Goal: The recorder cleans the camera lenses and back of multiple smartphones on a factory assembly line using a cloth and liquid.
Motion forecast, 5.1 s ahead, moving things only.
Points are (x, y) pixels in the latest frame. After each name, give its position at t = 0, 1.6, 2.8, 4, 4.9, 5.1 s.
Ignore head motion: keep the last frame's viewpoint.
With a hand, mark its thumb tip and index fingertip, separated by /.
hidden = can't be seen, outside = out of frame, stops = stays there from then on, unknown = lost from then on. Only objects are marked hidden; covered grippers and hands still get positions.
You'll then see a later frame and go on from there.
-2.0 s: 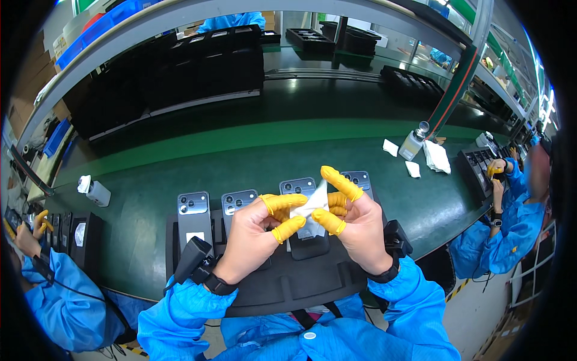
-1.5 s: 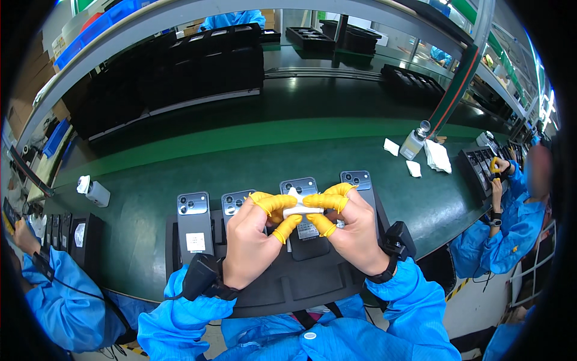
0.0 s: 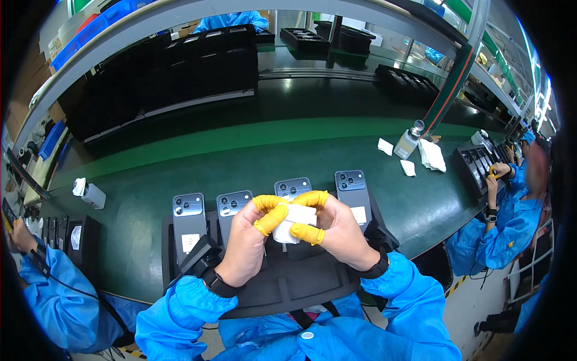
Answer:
white cleaning cloth: (294, 222) (416, 138) (337, 187) (345, 199) (364, 194) (352, 189)
left hand: (280, 211)/(283, 206) (300, 255)/(324, 231) (328, 269)/(355, 245) (336, 270)/(352, 251) stops
right hand: (294, 231)/(294, 203) (422, 145)/(420, 142) (350, 199)/(341, 185) (355, 220)/(347, 200) (377, 206)/(366, 186) (364, 202)/(357, 188)

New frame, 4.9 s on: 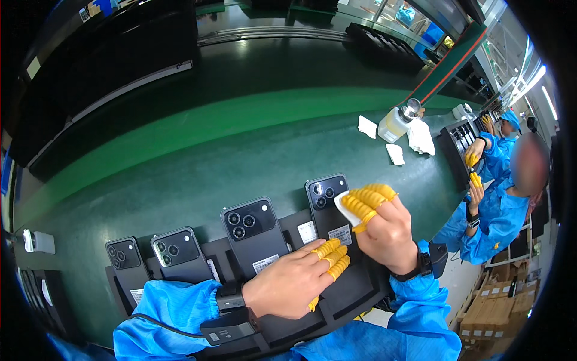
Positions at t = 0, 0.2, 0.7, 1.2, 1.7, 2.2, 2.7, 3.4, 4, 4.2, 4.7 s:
white cleaning cloth: (345, 207) (328, 196) (336, 210) (330, 198) (336, 211) (231, 223) (240, 245) (234, 245) (248, 236) (261, 243) (247, 237)
left hand: (313, 296)/(332, 272) (314, 294)/(334, 271) (313, 292)/(328, 272) (315, 291)/(335, 268) (293, 314)/(337, 280) (249, 327)/(275, 302) (249, 328)/(262, 309) (249, 327)/(261, 310) (253, 325)/(276, 301) stops
right hand: (362, 221)/(349, 199) (344, 212)/(335, 197) (348, 226)/(340, 211) (342, 217)/(336, 203) (350, 227)/(340, 212) (259, 248)/(238, 229) (269, 276)/(246, 254) (260, 275)/(246, 259) (268, 262)/(259, 247) (284, 260)/(270, 248) (271, 262)/(251, 244)

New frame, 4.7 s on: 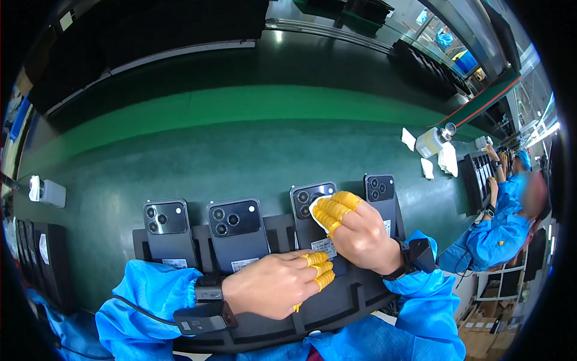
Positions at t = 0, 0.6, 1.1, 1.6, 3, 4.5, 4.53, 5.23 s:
white cleaning cloth: (317, 209) (317, 210) (345, 210) (332, 205) (331, 209) (234, 225) (234, 221) (261, 210)
left hand: (302, 297)/(327, 275) (302, 298)/(326, 276) (307, 293)/(332, 272) (310, 291)/(333, 271) (309, 293)/(332, 274) (245, 301)/(268, 272) stops
right hand: (333, 234)/(322, 215) (332, 230)/(327, 218) (359, 226)/(346, 205) (349, 223)/(337, 202) (343, 228)/(333, 210) (273, 250)/(247, 231) (272, 250)/(248, 232) (286, 228)/(265, 212)

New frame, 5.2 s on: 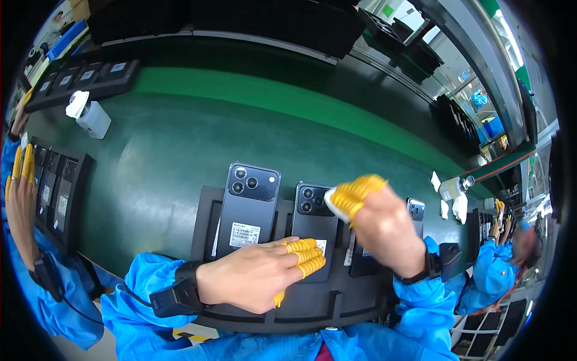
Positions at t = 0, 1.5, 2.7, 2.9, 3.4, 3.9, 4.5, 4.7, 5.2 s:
white cleaning cloth: (334, 202) (243, 188) (237, 191) (279, 200) (281, 170) (283, 141) (247, 171) (255, 171) (284, 176)
left hand: (280, 287)/(317, 261) (246, 279)/(272, 242) (245, 280)/(269, 247) (246, 277)/(275, 241) (245, 277)/(277, 238) (243, 275)/(276, 238) (240, 274)/(276, 240) stops
right hand: (349, 223)/(339, 204) (274, 216)/(256, 197) (263, 223)/(246, 202) (297, 220)/(283, 204) (283, 150)/(281, 145) (284, 145)/(278, 142) (264, 159)/(251, 158) (277, 168)/(266, 166) (306, 176)/(295, 172)

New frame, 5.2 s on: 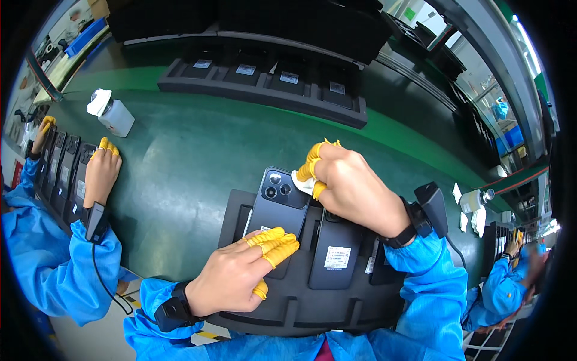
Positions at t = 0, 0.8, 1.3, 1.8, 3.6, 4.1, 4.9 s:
white cleaning cloth: (304, 183) (310, 205) (330, 157) (310, 222) (351, 201) (350, 240) (380, 229)
left hand: (255, 278)/(293, 247) (254, 277)/(290, 245) (251, 276)/(290, 245) (294, 295)/(328, 275) (298, 292)/(321, 278) (294, 289)/(326, 272) (346, 290)/(370, 278)
right hand: (327, 184)/(316, 179) (324, 214)/(313, 203) (344, 169)/(338, 162) (332, 251)/(328, 240) (371, 203)/(362, 198) (364, 252)/(358, 240) (387, 243)/(389, 236)

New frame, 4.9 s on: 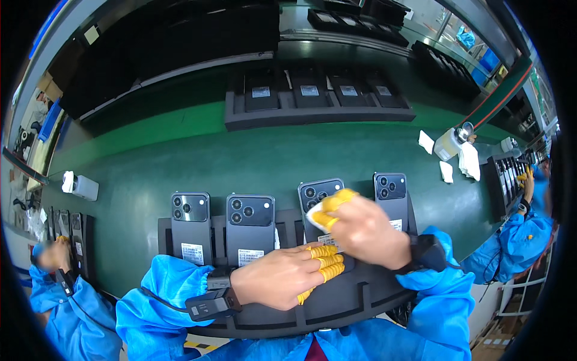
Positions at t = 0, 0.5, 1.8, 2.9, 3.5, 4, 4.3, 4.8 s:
white cleaning cloth: (316, 216) (334, 219) (357, 182) (416, 203) (418, 194) (375, 207) (382, 160) (380, 206)
left hand: (303, 287)/(329, 269) (312, 288)/(331, 272) (300, 288)/(336, 265) (298, 285)/(332, 264) (360, 278)/(388, 263) stops
right hand: (333, 229)/(329, 221) (347, 233)/(337, 219) (368, 187)/(368, 182) (422, 211)/(419, 201) (426, 203)/(425, 198) (386, 224)/(381, 208) (390, 177)/(390, 172) (389, 228)/(390, 218)

